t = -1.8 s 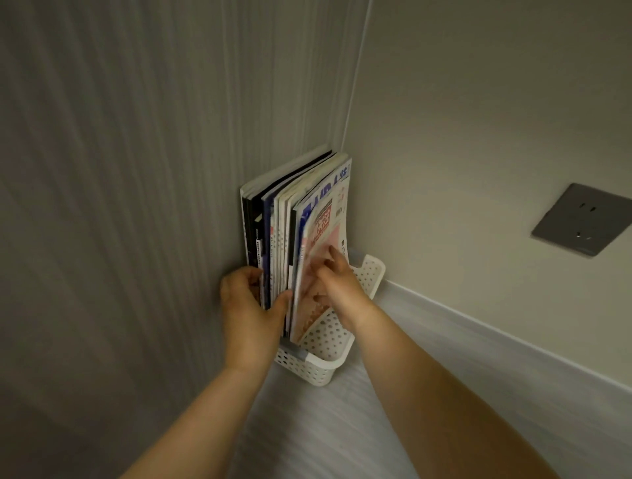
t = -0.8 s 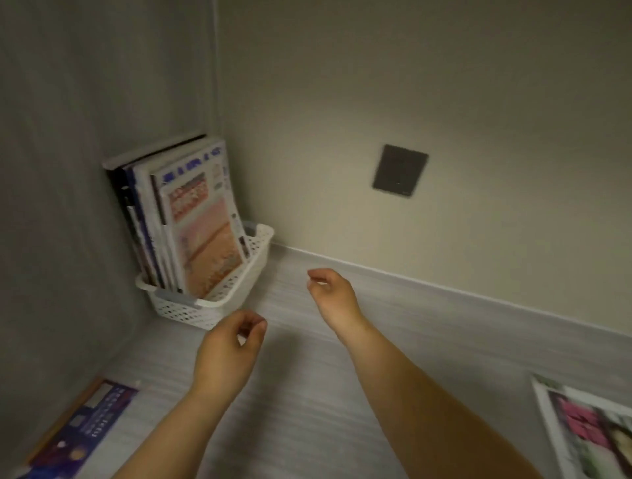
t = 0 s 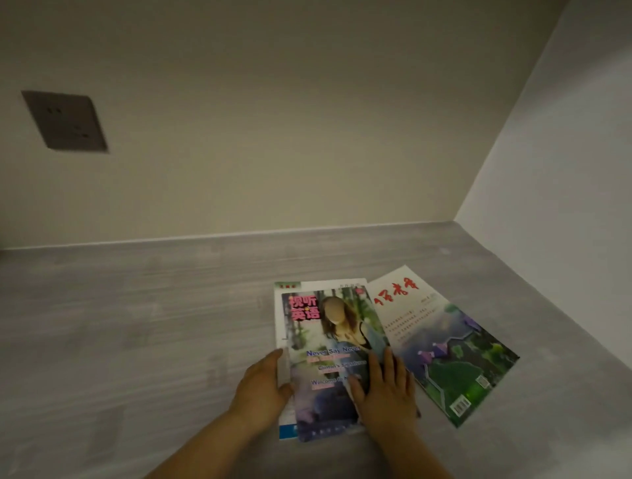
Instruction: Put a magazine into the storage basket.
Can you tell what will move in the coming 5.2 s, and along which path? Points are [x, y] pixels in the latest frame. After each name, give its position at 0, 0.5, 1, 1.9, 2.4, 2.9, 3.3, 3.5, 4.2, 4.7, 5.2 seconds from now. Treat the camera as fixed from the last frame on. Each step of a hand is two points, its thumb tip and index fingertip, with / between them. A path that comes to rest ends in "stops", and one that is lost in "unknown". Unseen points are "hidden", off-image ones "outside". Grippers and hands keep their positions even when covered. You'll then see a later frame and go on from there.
magazine with woman on cover: [336, 354] [324, 369] [313, 363] outside outside outside outside outside outside stops
white magazine with red-brown landscape cover: [282, 341] [282, 341] [282, 341] [282, 341] [282, 341] [282, 341] [282, 341] [282, 341] [282, 341] [334, 356] [345, 354]
left hand: [291, 378]/[290, 346] [310, 351]/[276, 324] [273, 330]/[282, 324] outside outside outside outside outside [160, 354]/[170, 349] [271, 329]/[260, 315] [314, 292]/[315, 301]
right hand: [354, 373]/[373, 340] [343, 368]/[356, 350] [312, 392]/[320, 356] outside outside outside outside outside [272, 342]/[269, 338] [362, 368]/[372, 338] [350, 358]/[367, 338]

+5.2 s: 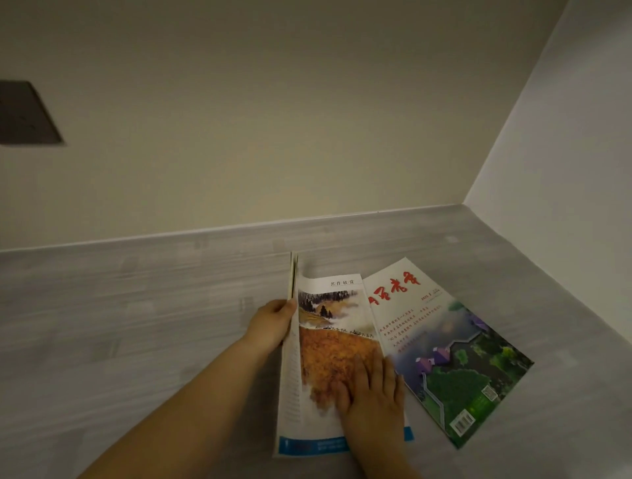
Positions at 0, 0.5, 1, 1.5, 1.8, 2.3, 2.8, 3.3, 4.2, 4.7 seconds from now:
white magazine with red-brown landscape cover: [334, 360] [315, 368] [302, 385] [207, 352] [48, 305] outside outside outside outside outside
left hand: [295, 295]/[298, 304] [270, 338]/[267, 323] [344, 309]/[321, 307] [193, 281]/[207, 263] outside outside outside outside outside [39, 383]/[51, 379]
right hand: [335, 371]/[358, 344] [368, 362]/[371, 349] [328, 364]/[322, 356] [258, 336]/[274, 308] [151, 309]/[171, 263] outside outside outside outside [208, 313]/[214, 296]

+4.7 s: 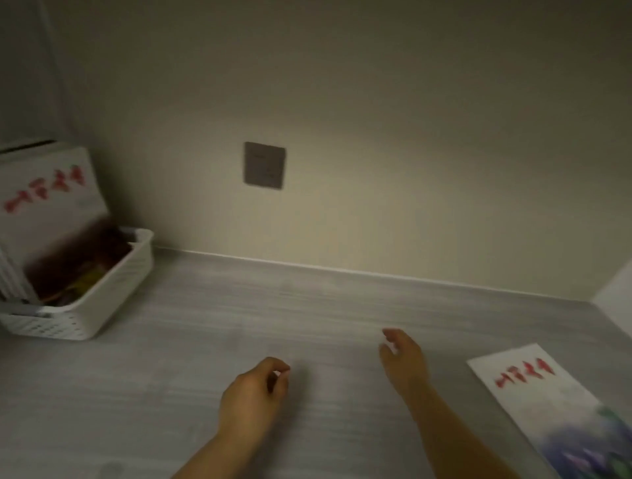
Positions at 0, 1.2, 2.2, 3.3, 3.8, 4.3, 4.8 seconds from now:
white magazine with green landscape cover: [553, 420] outside [512, 338] outside outside outside outside
left hand: [286, 366]/[289, 365] [545, 397]/[512, 369] [376, 303]/[385, 287] outside outside outside [12, 295]/[10, 298]
right hand: [381, 347]/[381, 333] [593, 468]/[610, 450] [472, 361]/[465, 350] [112, 191]/[129, 176] [106, 212]/[108, 203] [49, 222]/[84, 204] outside/[42, 217]

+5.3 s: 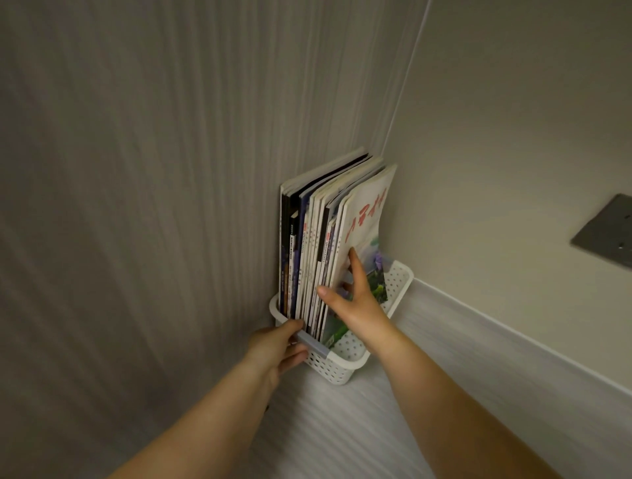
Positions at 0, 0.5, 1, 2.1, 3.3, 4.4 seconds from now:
white magazine with green landscape cover: [359, 255] [316, 300] [271, 353] [233, 395] [232, 406] [232, 406]
white perforated storage basket: [342, 331] [302, 394] [266, 468] outside outside outside
left hand: [303, 321]/[301, 328] [244, 393]/[240, 398] outside outside outside outside
right hand: [314, 289]/[344, 245] [245, 374]/[307, 287] [180, 468]/[256, 338] outside/[219, 393] outside/[283, 476] outside/[285, 470]

